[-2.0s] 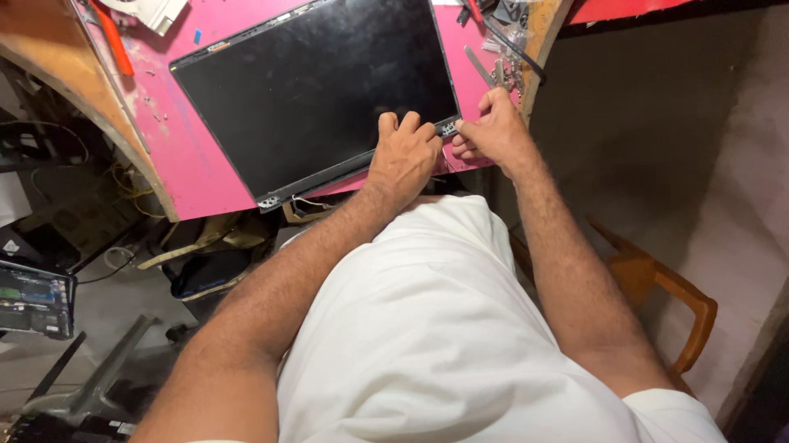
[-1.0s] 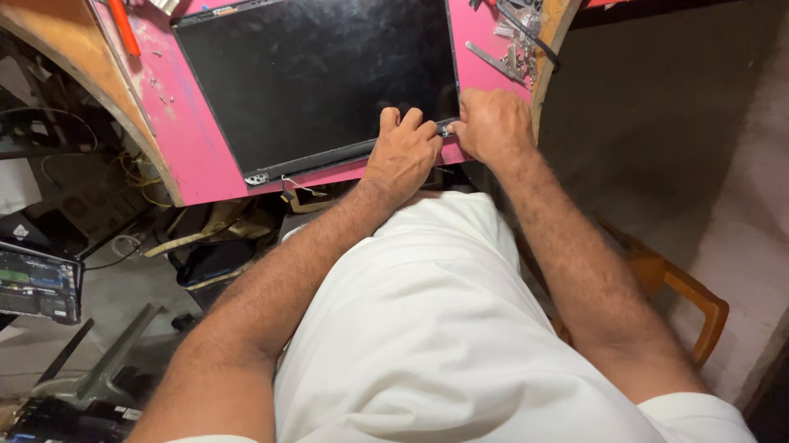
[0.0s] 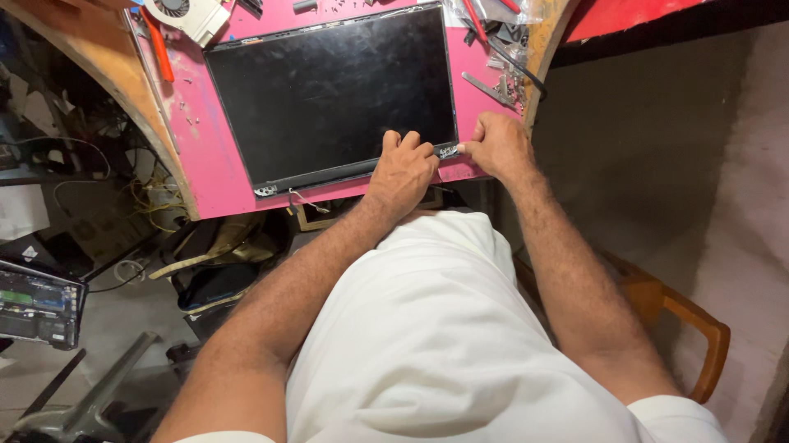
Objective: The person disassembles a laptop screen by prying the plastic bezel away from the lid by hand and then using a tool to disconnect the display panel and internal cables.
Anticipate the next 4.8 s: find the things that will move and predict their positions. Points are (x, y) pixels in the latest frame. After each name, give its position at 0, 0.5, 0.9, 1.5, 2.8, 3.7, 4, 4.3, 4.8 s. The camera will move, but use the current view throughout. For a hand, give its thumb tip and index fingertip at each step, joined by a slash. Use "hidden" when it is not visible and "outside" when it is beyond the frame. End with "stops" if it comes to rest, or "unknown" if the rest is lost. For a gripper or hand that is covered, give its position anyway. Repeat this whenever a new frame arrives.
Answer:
black laptop screen assembly: (335, 100) (335, 101) (335, 102) (338, 102) (344, 126) (338, 128) stops
left hand: (430, 167)/(426, 172) (427, 168)/(429, 169) (426, 171)/(425, 173) (403, 90)/(387, 51) (384, 50)/(373, 56) (384, 61)/(371, 68) (386, 73)/(375, 78) (386, 77)/(373, 86) (384, 78)/(373, 86)
right hand: (460, 148)/(481, 142) (454, 146)/(470, 134) (450, 155)/(471, 144) (448, 155)/(472, 144) (454, 63)/(451, 49) (450, 67)/(447, 56) (460, 87)/(462, 65) (458, 96)/(464, 81) (455, 84)/(452, 61)

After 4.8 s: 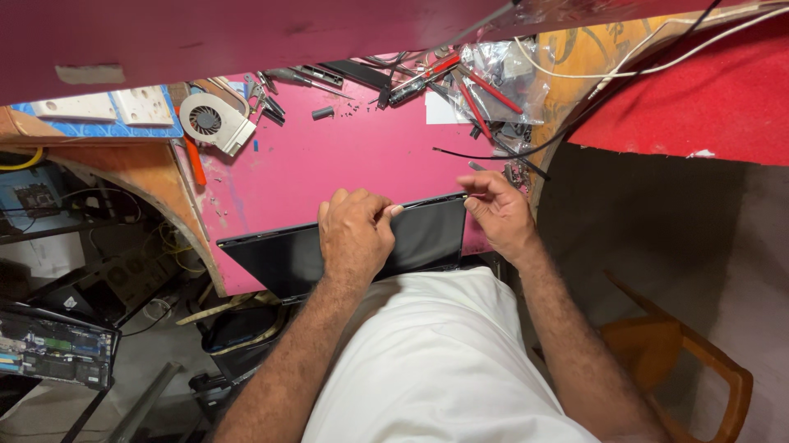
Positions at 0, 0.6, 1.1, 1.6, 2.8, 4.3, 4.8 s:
black laptop screen assembly: (355, 249) (361, 234) stops
left hand: (399, 208)/(389, 212) (392, 169)/(381, 176) (393, 170)/(385, 178) (446, 161)/(430, 163) (433, 158)/(422, 158) (447, 172)/(422, 186) (445, 171)/(420, 186)
right hand: (464, 201)/(461, 180) (452, 163)/(442, 170) (452, 169)/(444, 167) (452, 171)/(443, 169) (446, 172)/(442, 173) (464, 184)/(473, 166) (462, 183)/(466, 171)

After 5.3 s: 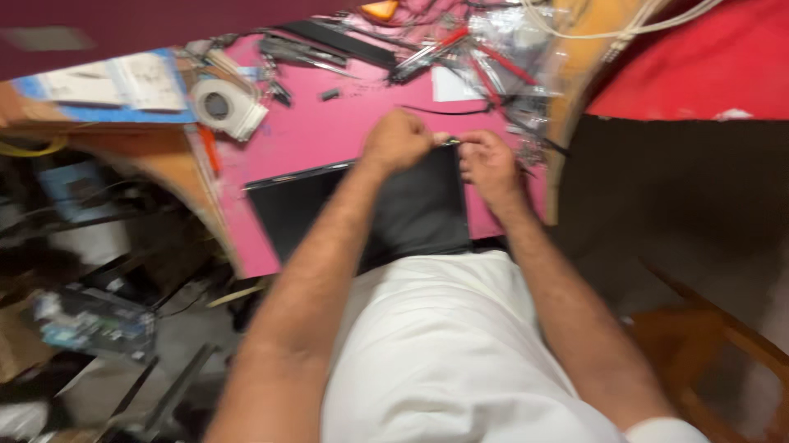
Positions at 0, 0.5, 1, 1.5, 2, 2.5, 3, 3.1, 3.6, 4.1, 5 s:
black laptop screen assembly: (365, 210) (393, 210) (393, 211) (389, 213) (371, 218) (372, 215) (372, 217) (373, 215) (361, 214) (366, 214) (373, 203)
left hand: (447, 138)/(420, 148) (464, 133)/(442, 142) (465, 135)/(443, 139) (419, 115)/(415, 113) (248, 208)/(238, 201) (249, 209)/(254, 202) (254, 214)/(256, 206) (254, 214)/(255, 206) (245, 204)/(249, 196) (249, 193)/(257, 189) (258, 209)/(249, 193)
right hand: (464, 150)/(461, 142) (487, 137)/(483, 134) (482, 141)/(479, 137) (474, 143)/(473, 135) (467, 142)/(466, 134) (482, 134)/(484, 149) (487, 125)/(475, 146) (493, 124)/(480, 144) (474, 126)/(461, 140) (477, 176)/(468, 184) (471, 176)/(471, 160)

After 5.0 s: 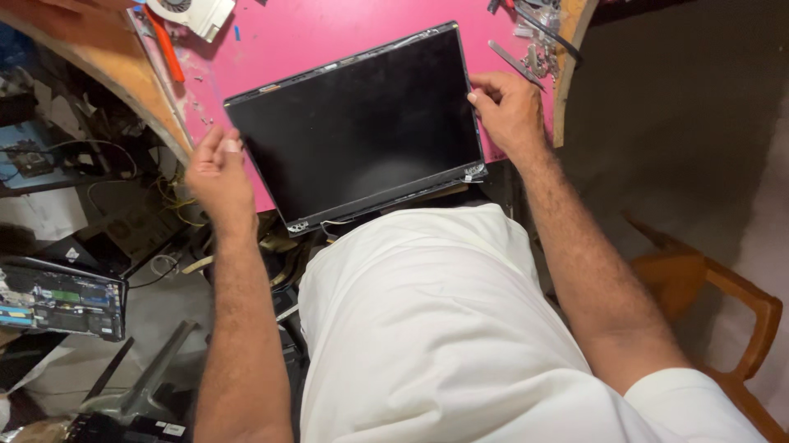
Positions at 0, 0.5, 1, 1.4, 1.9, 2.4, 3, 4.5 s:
left hand: (231, 140)/(219, 123) (246, 156)/(221, 129) (256, 163)/(226, 132) stops
right hand: (471, 96)/(470, 78) (473, 98)/(472, 82) (476, 104)/(474, 92) (484, 168)/(493, 151) (478, 167)/(495, 150) (483, 163)/(495, 150) (482, 162)/(494, 151) (492, 150)/(493, 149)

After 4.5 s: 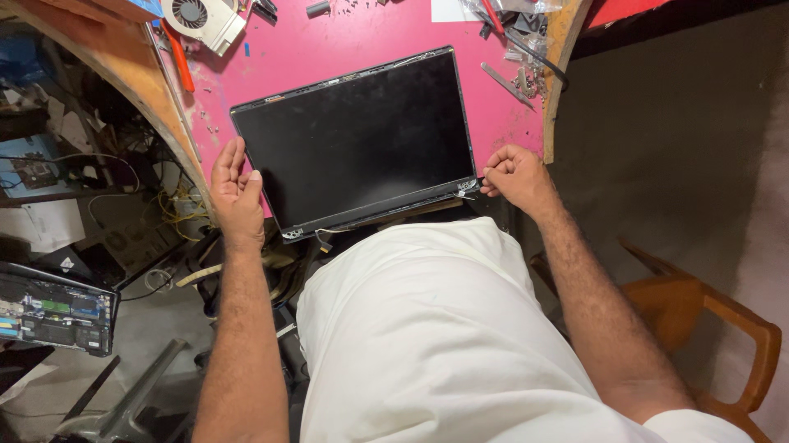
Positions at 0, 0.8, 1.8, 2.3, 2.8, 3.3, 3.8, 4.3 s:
black laptop screen assembly: (361, 144) (359, 144) (379, 141) stops
left hand: (257, 175)/(231, 142) (255, 177)/(230, 144) (267, 202)/(255, 187) (302, 231)/(304, 228) stops
right hand: (488, 169)/(488, 169) (470, 188)/(489, 170) (479, 182)/(501, 165) stops

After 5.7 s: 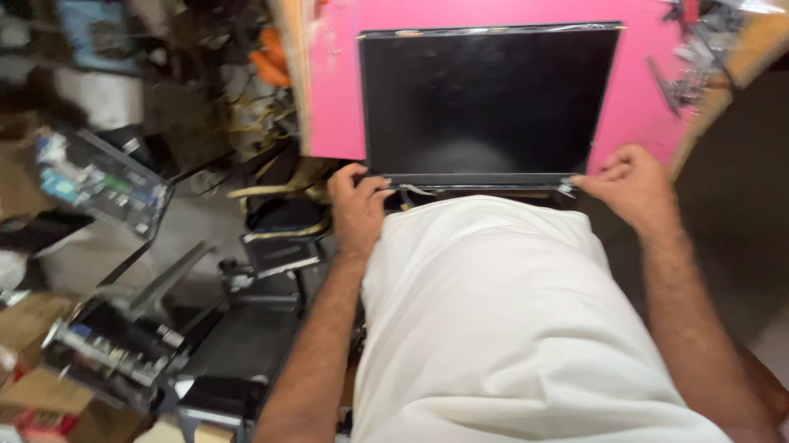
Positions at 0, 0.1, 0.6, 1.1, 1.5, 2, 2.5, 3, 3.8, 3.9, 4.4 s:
black laptop screen assembly: (485, 108) (480, 107) (474, 102) (476, 102) (476, 101) (477, 101) (468, 105) (469, 101) (496, 108) (496, 108) (485, 113)
left hand: (386, 192)/(381, 185) (387, 190)/(382, 184) (384, 191)/(378, 186) (388, 190)/(381, 186) (388, 190)/(380, 186) (389, 190)/(382, 186) (383, 191)/(377, 187) (384, 188)/(379, 183) (501, 103)/(490, 53) (519, 83)/(509, 25) (525, 77)/(496, 37)
right hand: (582, 180)/(608, 170) (583, 180)/(602, 167) (566, 192)/(579, 178) (566, 195)/(574, 193) (565, 190)/(577, 182) (567, 189)/(575, 182) (565, 190)/(580, 184) (564, 189)/(576, 181) (603, 86)/(630, 41) (595, 70)/(617, 22) (583, 48)/(594, 26)

